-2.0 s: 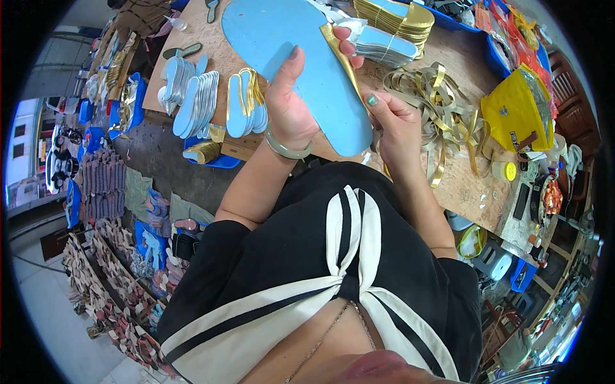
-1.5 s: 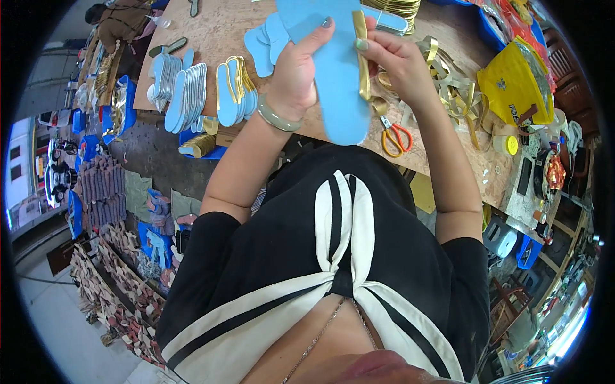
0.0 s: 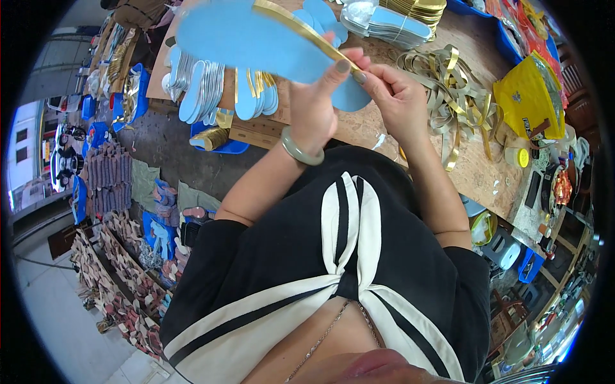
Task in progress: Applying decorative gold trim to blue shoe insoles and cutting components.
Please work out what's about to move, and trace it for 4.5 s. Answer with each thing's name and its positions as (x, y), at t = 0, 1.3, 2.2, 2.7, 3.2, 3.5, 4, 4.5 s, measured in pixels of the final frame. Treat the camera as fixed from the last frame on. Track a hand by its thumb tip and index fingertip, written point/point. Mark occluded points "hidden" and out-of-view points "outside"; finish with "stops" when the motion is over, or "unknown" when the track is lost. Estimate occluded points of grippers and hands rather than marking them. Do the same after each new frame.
blue insole with reddish-brown underside: (271, 48) (357, 88) (361, 67) (360, 58) (355, 71) (351, 72) (350, 78) (354, 75)
gold trim strip: (312, 36) (386, 31) outside (365, 5) (330, 4) (330, 9) (336, 22) (346, 30)
left hand: (339, 55)/(342, 48) (393, 67)/(397, 66) (374, 38)/(380, 36) (372, 25)/(373, 21) (370, 64)/(374, 58) (364, 64)/(370, 55) (358, 56)/(363, 51) (361, 55)/(367, 51)
right hand: (359, 79)/(358, 73) (423, 41)/(427, 27) (374, 54)/(370, 49) (380, 73)/(377, 68) (395, 77)/(385, 74) (398, 87)/(391, 85) (397, 88)/(391, 86) (395, 90)/(386, 93)

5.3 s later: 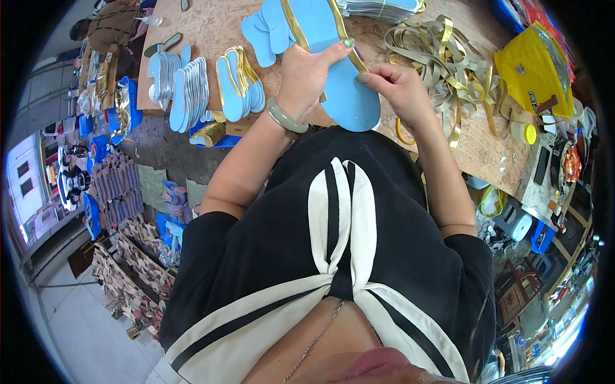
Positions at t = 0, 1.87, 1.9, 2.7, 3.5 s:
blue insole with reddish-brown underside: (332, 53) (318, 85) (319, 88) (317, 110) (343, 125)
gold trim strip: (338, 19) (344, 143) (343, 145) (304, 139) (354, 167)
orange-handled scissors: (402, 130) (402, 130) (402, 130) (403, 121) (426, 130)
left hand: (344, 43)/(345, 45) (314, 73)/(333, 58) (312, 70)/(333, 59) (317, 85)/(352, 89) (335, 94)/(357, 97)
right hand: (363, 76)/(360, 78) (409, 115)/(416, 106) (408, 114)/(414, 105) (408, 132)/(408, 113) (411, 157)/(401, 109)

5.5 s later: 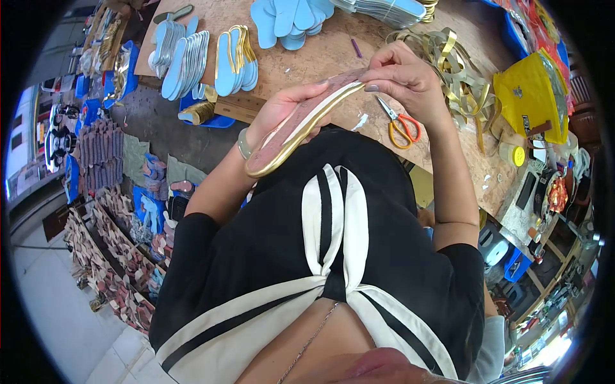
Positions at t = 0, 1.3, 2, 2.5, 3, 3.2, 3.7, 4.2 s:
blue insole with reddish-brown underside: (307, 115) (344, 28) (361, 87) (344, 64) (338, 68) (335, 68) (316, 75) (316, 62)
gold trim strip: (293, 144) (358, 2) (374, 153) (348, 121) (340, 108) (339, 109) (328, 115) (349, 136)
left hand: (318, 86)/(342, 95) (348, 29)/(352, 34) (294, 27)/(350, 41) (311, 32)/(329, 21) (248, 14)/outside (250, 14)/(343, 2) (248, 39)/(313, 24) (291, 58)/(314, 67)
right hand: (371, 87)/(365, 77) (377, 51)/(368, 56) (381, 57)/(377, 46) (369, 84)/(398, 45) (357, 124)/(379, 71) (353, 123)/(375, 70) (331, 136)/(350, 79) (356, 71)/(305, 86)

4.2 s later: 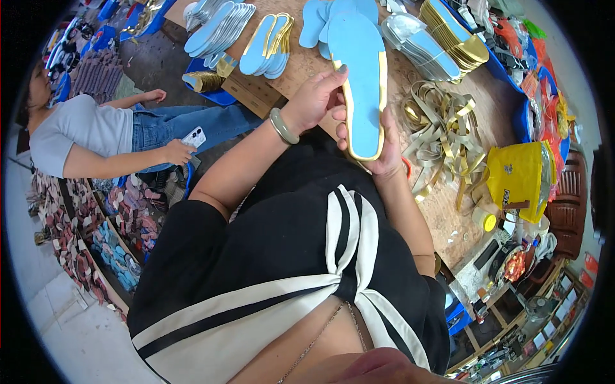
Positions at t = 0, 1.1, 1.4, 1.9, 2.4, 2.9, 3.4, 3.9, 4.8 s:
blue insole with reddish-brown underside: (361, 82) (433, 88) (429, 100) (416, 92) (388, 81) (310, 33) (274, 10) (329, 44) (326, 37)
gold trim strip: (363, 157) (382, 143) (376, 148) (372, 155) (393, 109) (313, 57) (276, 30) (331, 71) (333, 59)
left hand: (342, 68)/(356, 84) (382, 119)/(382, 130) (391, 116)/(393, 129) (375, 123)/(380, 126) (264, 44)/(267, 40) (185, 26)/(185, 25) (198, 4)/(197, 4) outside outside
right hand: (394, 105)/(342, 98) (430, 113)/(398, 96) (438, 107)/(407, 87) (411, 114)/(391, 93) (369, 109)/(382, 93) (300, 61)/(323, 28) (261, 32)/outside (308, 67)/(339, 48) (308, 56)/(334, 34)

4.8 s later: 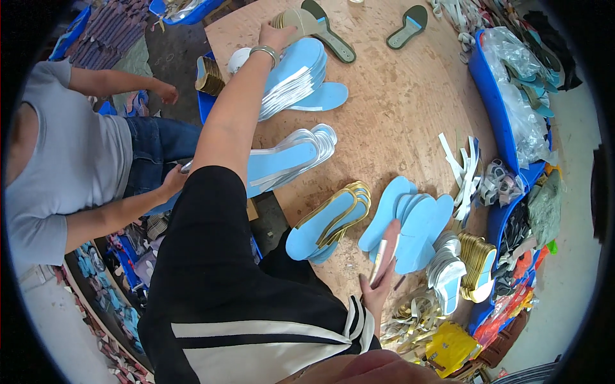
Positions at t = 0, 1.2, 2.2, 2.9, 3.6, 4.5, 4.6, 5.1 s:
blue insole with reddish-brown underside: (386, 252) (400, 293) stops
gold trim strip: (376, 269) (383, 296) stops
bundle of beige-backed gold half-round pieces: (298, 23) (362, 299) (359, 290) (359, 289) (360, 290) (361, 295) stops
left hand: (296, 28)/(275, 24) (353, 299)/(361, 278) (348, 290)/(370, 282) (352, 292)/(370, 284) stops
right hand: (359, 278)/(394, 258) (370, 304)/(380, 299) (363, 289)/(363, 285) (360, 284)/(359, 281) (359, 286)/(359, 283) (356, 288)/(365, 287) stops

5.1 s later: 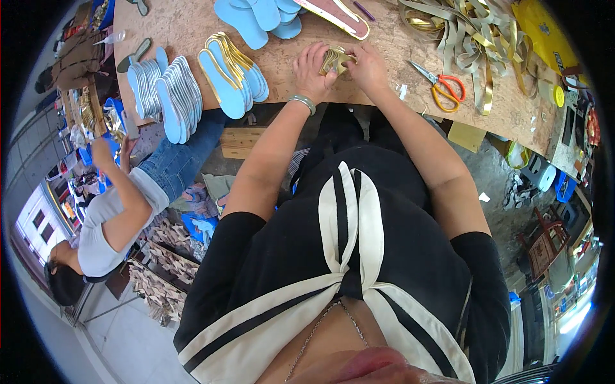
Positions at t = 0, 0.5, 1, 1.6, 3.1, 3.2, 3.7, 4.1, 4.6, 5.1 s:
bundle of beige-backed gold half-round pieces: (332, 61) (331, 62) (328, 61) (323, 56) (310, 61) stops
single beige-backed gold half-round piece: hidden hidden hidden (363, 52) (379, 71) (375, 72) (357, 91) (348, 62) (338, 47) (351, 51)
left hand: (335, 71)/(327, 49) (335, 72)/(328, 49) (336, 72)/(328, 48) (324, 72)/(312, 41) (370, 89)/(365, 42) (366, 92)/(361, 45) (356, 90)/(365, 57) (341, 77)/(342, 41) (329, 50)/(342, 39) (343, 51)/(357, 46)
right hand: (347, 63)/(349, 55) (343, 66)/(349, 57) (344, 62)/(346, 57) (383, 49)/(383, 44) (379, 77)/(373, 75) (374, 76)/(372, 75) (353, 70)/(351, 74) (349, 63)/(344, 64) (342, 91)/(338, 84) (351, 92)/(345, 87)

